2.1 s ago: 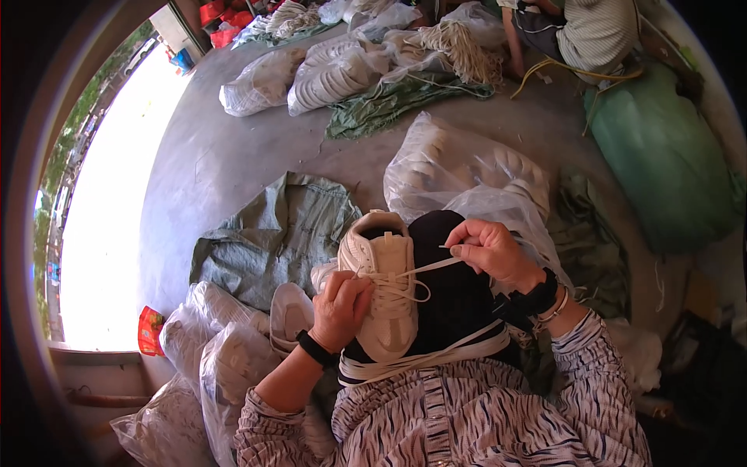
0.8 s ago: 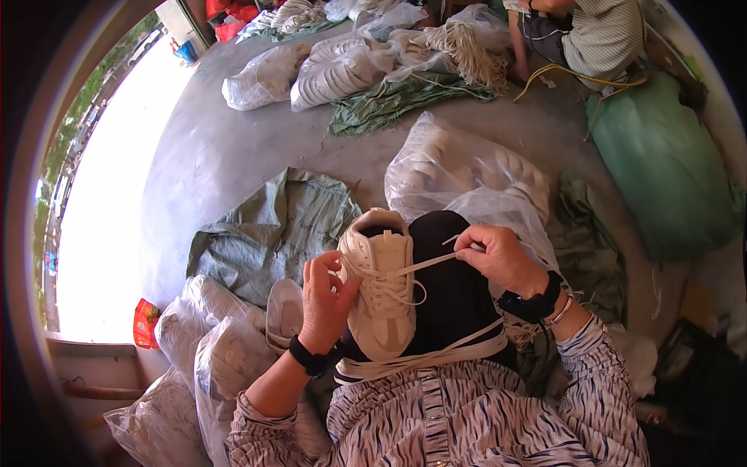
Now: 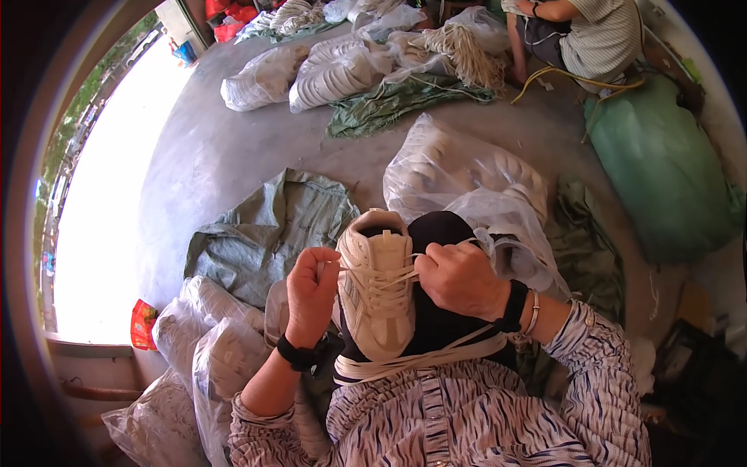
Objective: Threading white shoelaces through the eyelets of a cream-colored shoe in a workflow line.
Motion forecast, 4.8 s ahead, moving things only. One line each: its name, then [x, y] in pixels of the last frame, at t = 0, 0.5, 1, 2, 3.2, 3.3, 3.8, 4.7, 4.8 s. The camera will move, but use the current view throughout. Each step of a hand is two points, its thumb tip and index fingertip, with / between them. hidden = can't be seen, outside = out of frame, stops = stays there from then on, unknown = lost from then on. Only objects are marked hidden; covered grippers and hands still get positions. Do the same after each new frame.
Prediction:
white shoelace: [383, 280] [386, 279] [382, 279] [379, 289] [386, 289] [384, 286] [383, 283] [400, 278] [405, 276]
left hand: [334, 262]/[336, 258] [278, 237]/[284, 228] [299, 245]/[307, 240] [286, 291]/[288, 284] [353, 284]/[355, 297] [356, 278]/[358, 293] [369, 270]/[379, 240] [369, 273]/[378, 259] [373, 276]/[383, 264]
right hand: [426, 273]/[434, 272] [419, 302]/[428, 300] [420, 286]/[415, 281] [474, 290]/[476, 295] [418, 277]/[424, 276] [420, 276]/[421, 272] [417, 273]/[415, 267] [409, 183]/[404, 188] [422, 167]/[415, 176]

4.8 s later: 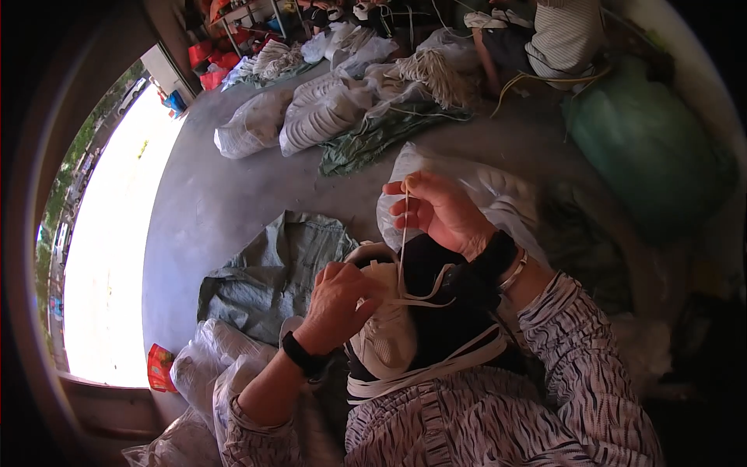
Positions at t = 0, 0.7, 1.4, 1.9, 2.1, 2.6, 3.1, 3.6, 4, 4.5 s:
white shoelace: [399, 300] [443, 235] [377, 318] [377, 321] [387, 301] [388, 301] [405, 296] [376, 304] [381, 303] [384, 306]
left hand: [373, 304]/[380, 291] [400, 312]/[399, 300] [353, 307]/[353, 287] [347, 307]/[346, 290] [369, 310]/[364, 298] [368, 306]/[365, 297] [413, 281]/[413, 280] [220, 259]/[228, 261] [210, 306]/[218, 304] [341, 299]/[349, 298]
right hand: [401, 201]/[397, 209] [551, 42]/[517, 38] [365, 285]/[357, 280] [363, 298]/[363, 295] [391, 253]/[391, 250] [421, 241]/[420, 256] [671, 94]/[668, 89] [632, 157]/[632, 166] [484, 243]/[476, 237] [414, 288]/[417, 285]

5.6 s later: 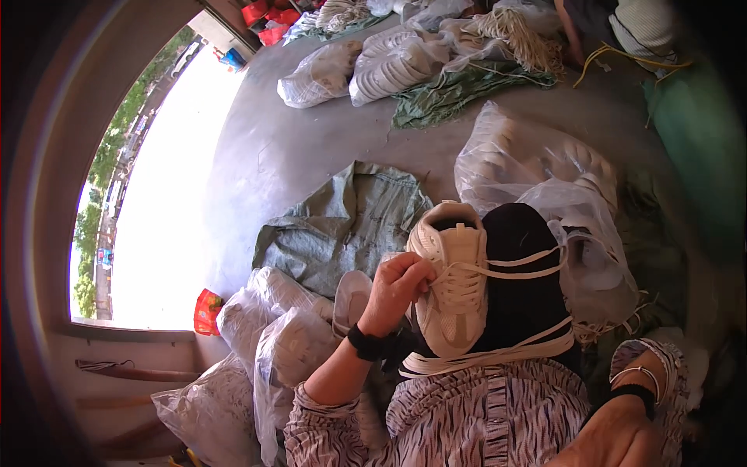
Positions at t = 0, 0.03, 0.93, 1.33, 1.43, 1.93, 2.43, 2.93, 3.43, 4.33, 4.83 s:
white shoelace: [463, 277] [461, 276] [453, 274] [456, 274] [451, 279] [451, 275] [456, 272] [444, 286] [451, 260] [452, 271] [444, 273]
left hand: [421, 264]/[427, 278] [424, 264]/[429, 278] [418, 261]/[419, 253] [447, 245]/[436, 248] [448, 240]/[439, 240] [445, 225]/[441, 227] [434, 232]/[436, 233] [437, 234]/[448, 225] [379, 228]/[398, 234] [381, 239]/[393, 240] [288, 238]/[304, 233]
right hand: outside outside [475, 230]/[463, 211] [493, 236]/[495, 221] [476, 253]/[468, 230] [480, 257]/[471, 246] [453, 187]/[452, 197] [487, 107]/[470, 166] [622, 123]/[609, 130] [489, 250]/[492, 248] [483, 253]/[483, 250]

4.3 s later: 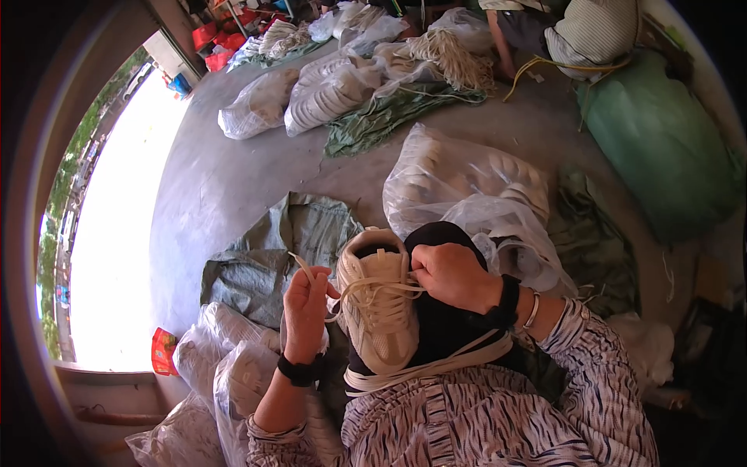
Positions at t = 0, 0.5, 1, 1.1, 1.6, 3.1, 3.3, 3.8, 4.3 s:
left hand: [314, 271]/[326, 271] [230, 275]/[244, 270] [345, 279]/[353, 292] [344, 282]/[352, 294] [352, 286]/[354, 302] [360, 280]/[356, 279] [352, 277]/[351, 288] [351, 277]/[361, 289] [354, 305]/[358, 311]
right hand: [418, 273]/[421, 270] [412, 276]/[412, 273] [409, 276]/[405, 268] [401, 277]/[402, 267] [406, 207]/[404, 202] [372, 275]/[363, 275] [369, 276]/[366, 275] [455, 215]/[459, 213] [415, 290]/[424, 297]

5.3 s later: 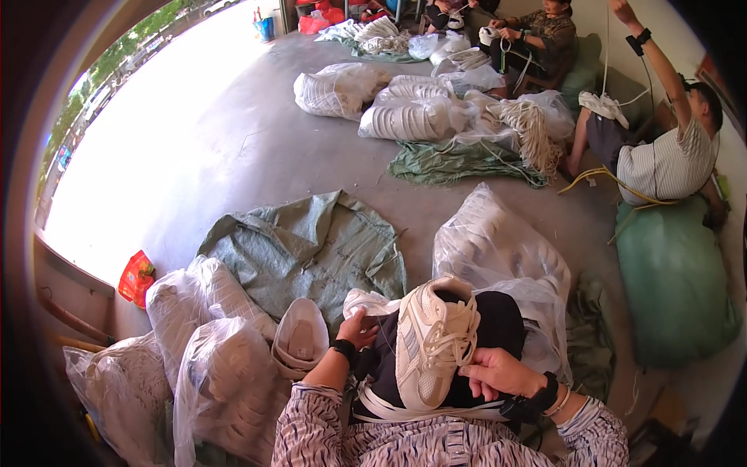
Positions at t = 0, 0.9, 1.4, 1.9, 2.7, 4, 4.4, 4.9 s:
cream sneaker upper: [302, 333] [433, 335] [426, 345] [434, 345] [442, 334] stops
white shoelace: hidden hidden hidden hidden hidden [485, 368] [474, 365] [461, 356]
left hand: [361, 305]/[366, 314] [393, 309]/[392, 320] [427, 338]/[414, 273] [430, 338]/[432, 274] [430, 386]/[457, 345] [429, 375]/[424, 383] [447, 369]/[442, 378] [450, 363]/[447, 356]
right hand: [464, 369]/[461, 375] [499, 307]/[500, 281] [461, 314]/[465, 290] [477, 328]/[474, 313] [451, 308]/[450, 296] [550, 348]/[554, 340] [502, 364]/[493, 367] [466, 365]/[459, 361]

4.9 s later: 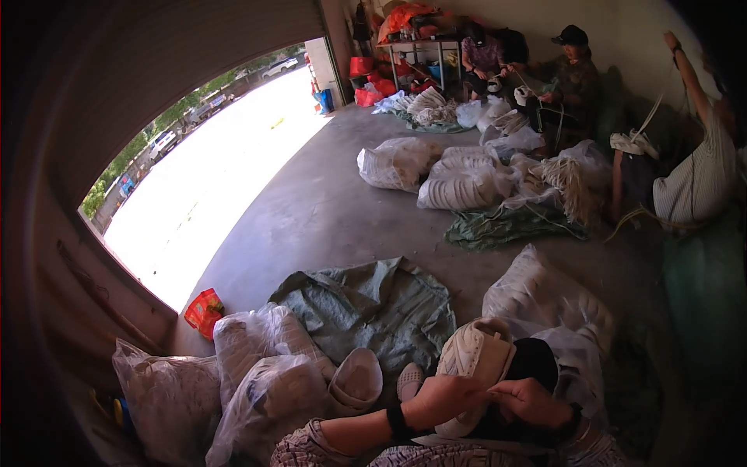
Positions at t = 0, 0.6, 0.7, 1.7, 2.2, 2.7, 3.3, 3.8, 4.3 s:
white shoelace: [490, 391] [489, 368] [490, 371] [483, 390] [470, 390] [459, 386] [461, 387] [464, 388] [483, 385]
left hand: [481, 396]/[479, 391] [457, 395]/[460, 348] [455, 394]/[457, 348] [460, 382]/[460, 340] [455, 384]/[453, 342] [448, 390]/[461, 375] [457, 386]/[456, 384] [451, 387]/[433, 395] [207, 299]/[201, 289]
right hand: [493, 397]/[489, 396] [492, 373]/[492, 371] [492, 378]/[492, 374] [487, 388]/[490, 383] [477, 390]/[479, 387] [475, 384]/[477, 385] [475, 389]/[475, 387] [485, 415]/[484, 414] [676, 372]/[674, 357]

